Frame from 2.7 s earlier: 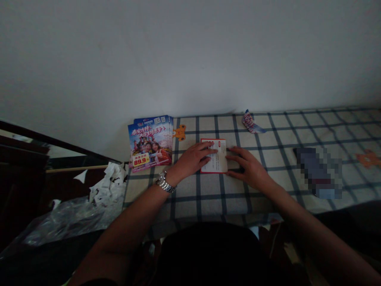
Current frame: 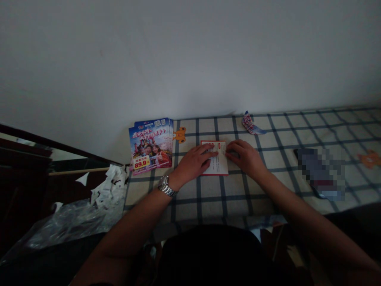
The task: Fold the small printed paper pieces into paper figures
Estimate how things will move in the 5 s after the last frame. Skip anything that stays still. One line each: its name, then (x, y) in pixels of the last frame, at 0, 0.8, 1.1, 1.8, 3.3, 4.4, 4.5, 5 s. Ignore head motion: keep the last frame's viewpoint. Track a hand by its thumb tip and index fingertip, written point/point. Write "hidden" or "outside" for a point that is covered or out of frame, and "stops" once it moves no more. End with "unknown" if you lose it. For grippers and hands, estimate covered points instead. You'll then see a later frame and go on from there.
red and white printed paper piece: (214, 158) (214, 157) (214, 158) (214, 158) (214, 151) stops
left hand: (209, 161)/(218, 155) (209, 161)/(217, 154) (209, 161)/(217, 154) (209, 161)/(218, 154) (214, 163)/(213, 155) (208, 149)/(210, 144) (209, 148)/(211, 144) (209, 148)/(209, 141)
right hand: (228, 154)/(226, 152) (229, 167)/(229, 163) (229, 173)/(228, 166) (228, 175)/(227, 168) (229, 157)/(228, 158) (225, 147)/(225, 147) stops

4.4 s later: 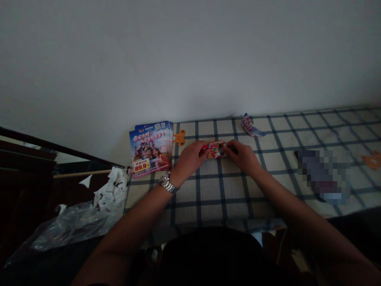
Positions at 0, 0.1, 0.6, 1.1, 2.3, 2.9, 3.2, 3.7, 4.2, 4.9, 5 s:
red and white printed paper piece: (214, 150) (214, 150) (214, 151) (214, 151) (213, 153) (214, 155) (215, 159) (217, 164) (218, 159) (216, 161) (215, 161)
left hand: (208, 151)/(210, 146) (209, 151)/(210, 146) (209, 150)/(209, 143) (208, 150)/(208, 143) (207, 150)/(209, 146) (207, 152)/(209, 148) (211, 153)/(211, 153) (214, 158)/(213, 159) (212, 156)/(210, 156) (210, 151)/(209, 149) (209, 150)/(208, 148)
right hand: (225, 149)/(225, 150) (225, 149)/(226, 150) (222, 148)/(225, 150) (221, 149)/(220, 141) (224, 146)/(222, 147) (223, 145)/(222, 147) (223, 148)/(222, 150) (223, 149)/(220, 149) (221, 150)/(222, 150) (221, 151)/(219, 150) (222, 150)/(219, 150)

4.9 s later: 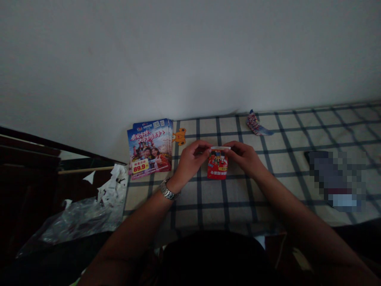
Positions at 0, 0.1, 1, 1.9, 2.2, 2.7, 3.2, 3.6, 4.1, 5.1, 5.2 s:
red and white printed paper piece: (218, 162) (217, 161) (217, 160) (216, 160) (217, 160) (217, 160) (218, 156) (222, 157) (222, 163) (224, 164) (227, 168)
left hand: (212, 151)/(211, 149) (211, 150)/(210, 148) (210, 150)/(209, 147) (211, 149)/(209, 147) (210, 150)/(210, 147) (209, 149)/(209, 146) (208, 148)/(208, 144) (208, 148)/(208, 145) (209, 147)/(208, 140) (211, 149)/(212, 156) (213, 151)/(214, 159)
right hand: (223, 151)/(221, 150) (225, 150)/(221, 150) (227, 149)/(222, 148) (228, 149)/(223, 149) (227, 149)/(224, 150) (229, 148)/(226, 146) (229, 146)/(225, 146) (230, 149)/(227, 149) (231, 152)/(225, 150) (229, 148)/(231, 155) (229, 148)/(232, 157)

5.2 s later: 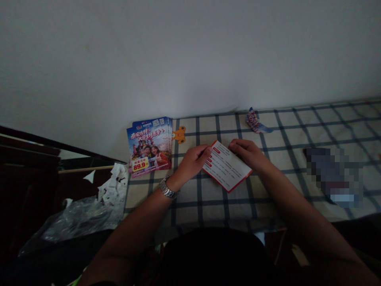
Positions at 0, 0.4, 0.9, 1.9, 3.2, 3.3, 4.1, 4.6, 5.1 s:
red and white printed paper piece: (226, 165) (221, 158) (222, 154) (223, 151) (222, 151) (219, 151) (219, 165) (217, 159) (217, 162)
left hand: (213, 149)/(213, 157) (207, 143)/(208, 152) (208, 143)/(209, 145) (217, 155)/(215, 150) (208, 153)/(218, 146) (207, 152)/(217, 146) (219, 155)/(217, 149) (214, 149)/(209, 149) (216, 151)/(213, 151)
right hand: (228, 146)/(232, 155) (228, 147)/(226, 148) (230, 144)/(231, 144) (232, 143)/(236, 143) (237, 135)/(229, 139) (232, 142)/(229, 139) (223, 151)/(220, 146) (223, 148)/(223, 149) (222, 151)/(223, 152)

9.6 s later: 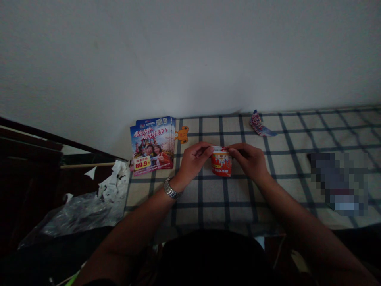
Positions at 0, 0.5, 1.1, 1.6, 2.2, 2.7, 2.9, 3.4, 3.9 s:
red and white printed paper piece: (221, 161) (219, 162) (221, 160) (219, 161) (216, 169) (218, 162) (217, 163) (218, 168) (220, 164)
left hand: (214, 149)/(215, 149) (213, 147)/(212, 151) (216, 149)/(214, 153) (215, 149)/(212, 153) (218, 156)/(216, 159) (219, 154)/(219, 154) (218, 153)/(218, 157) (221, 157)/(221, 161) (220, 156)/(218, 161)
right hand: (229, 150)/(227, 151) (227, 151)/(225, 152) (230, 147)/(228, 149) (228, 148)/(227, 151) (224, 156)/(223, 154) (226, 151)/(227, 152) (226, 151)/(228, 154) (225, 151)/(227, 157) (228, 149)/(229, 155)

